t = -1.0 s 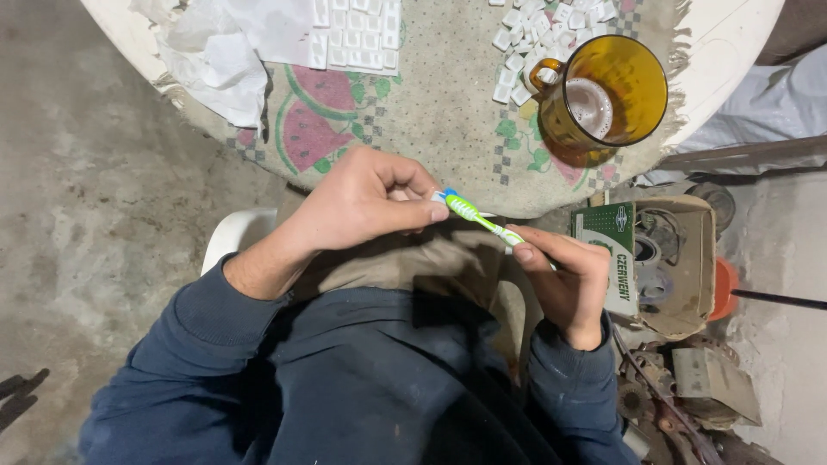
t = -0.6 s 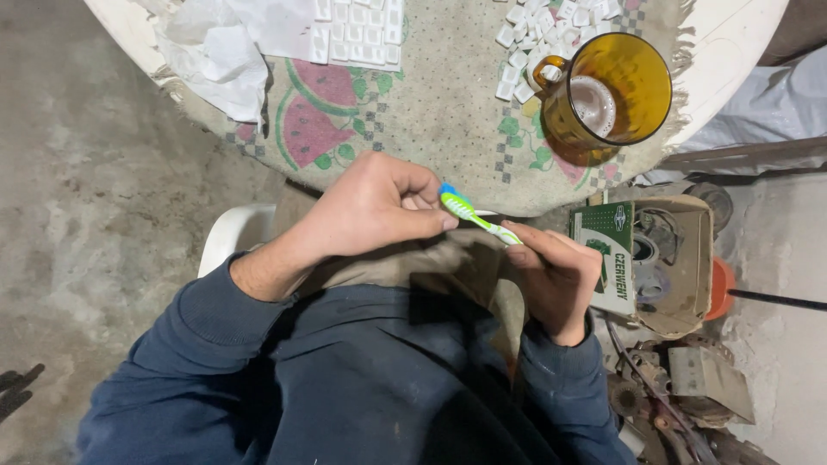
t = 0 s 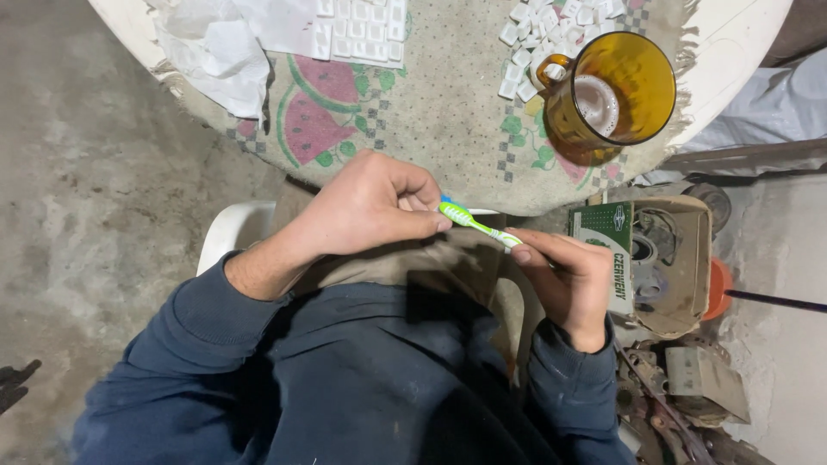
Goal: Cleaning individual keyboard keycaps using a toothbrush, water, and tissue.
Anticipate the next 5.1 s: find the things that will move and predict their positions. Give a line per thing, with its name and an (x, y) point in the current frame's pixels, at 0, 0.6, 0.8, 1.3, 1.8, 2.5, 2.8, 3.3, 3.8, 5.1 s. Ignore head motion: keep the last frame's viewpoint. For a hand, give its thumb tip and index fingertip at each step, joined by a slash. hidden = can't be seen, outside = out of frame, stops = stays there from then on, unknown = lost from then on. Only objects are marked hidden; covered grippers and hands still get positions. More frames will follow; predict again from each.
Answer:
green and white toothbrush: (496, 234) (494, 232) (506, 238) (507, 235) (513, 224) (503, 215) (495, 221) (506, 221) (535, 219) (514, 218)
white keycap: (441, 209) (438, 210) (437, 208) (436, 199) (426, 189) (428, 179) (429, 179) (427, 182) (419, 158) (433, 194)
left hand: (441, 226)/(428, 222) (438, 228)/(425, 221) (436, 224)/(429, 216) (435, 213)/(423, 207) (424, 198)/(411, 190) (424, 189)/(414, 183) (428, 192)/(415, 182) (429, 194)/(412, 186) (417, 171)/(427, 166) (421, 201)/(423, 191)
right hand: (513, 248)/(513, 231) (512, 248)/(514, 231) (528, 248)/(527, 233) (530, 246)/(536, 229) (525, 238)/(539, 220) (509, 231)/(526, 228) (509, 238)/(520, 223) (522, 233)/(531, 219) (560, 237)/(531, 238) (528, 233)/(531, 226)

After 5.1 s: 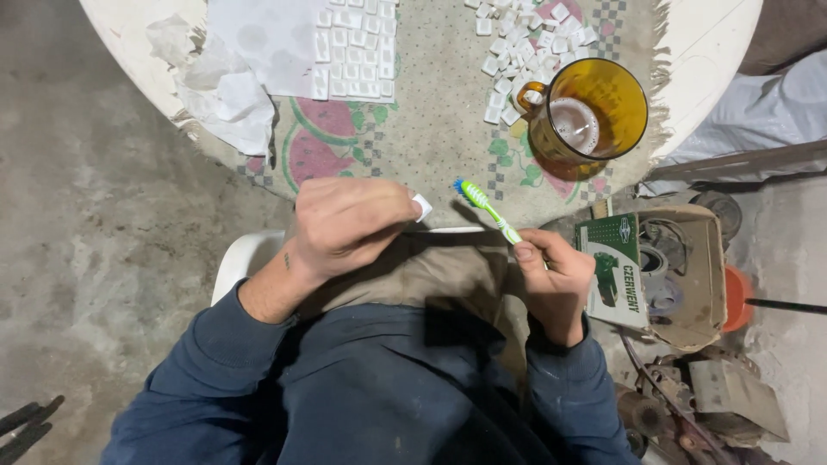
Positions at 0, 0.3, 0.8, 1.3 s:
green and white toothbrush: (505, 227) (509, 245) (555, 200) (631, 143)
white keycap: (421, 207) (429, 203) (425, 182) (423, 176)
left hand: (411, 214)/(411, 204) (424, 216)/(422, 200) (421, 195)/(424, 184) (418, 191)/(420, 173)
right hand: (520, 241)/(522, 234) (522, 254)/(521, 242) (564, 223)/(538, 223) (660, 169)/(652, 162)

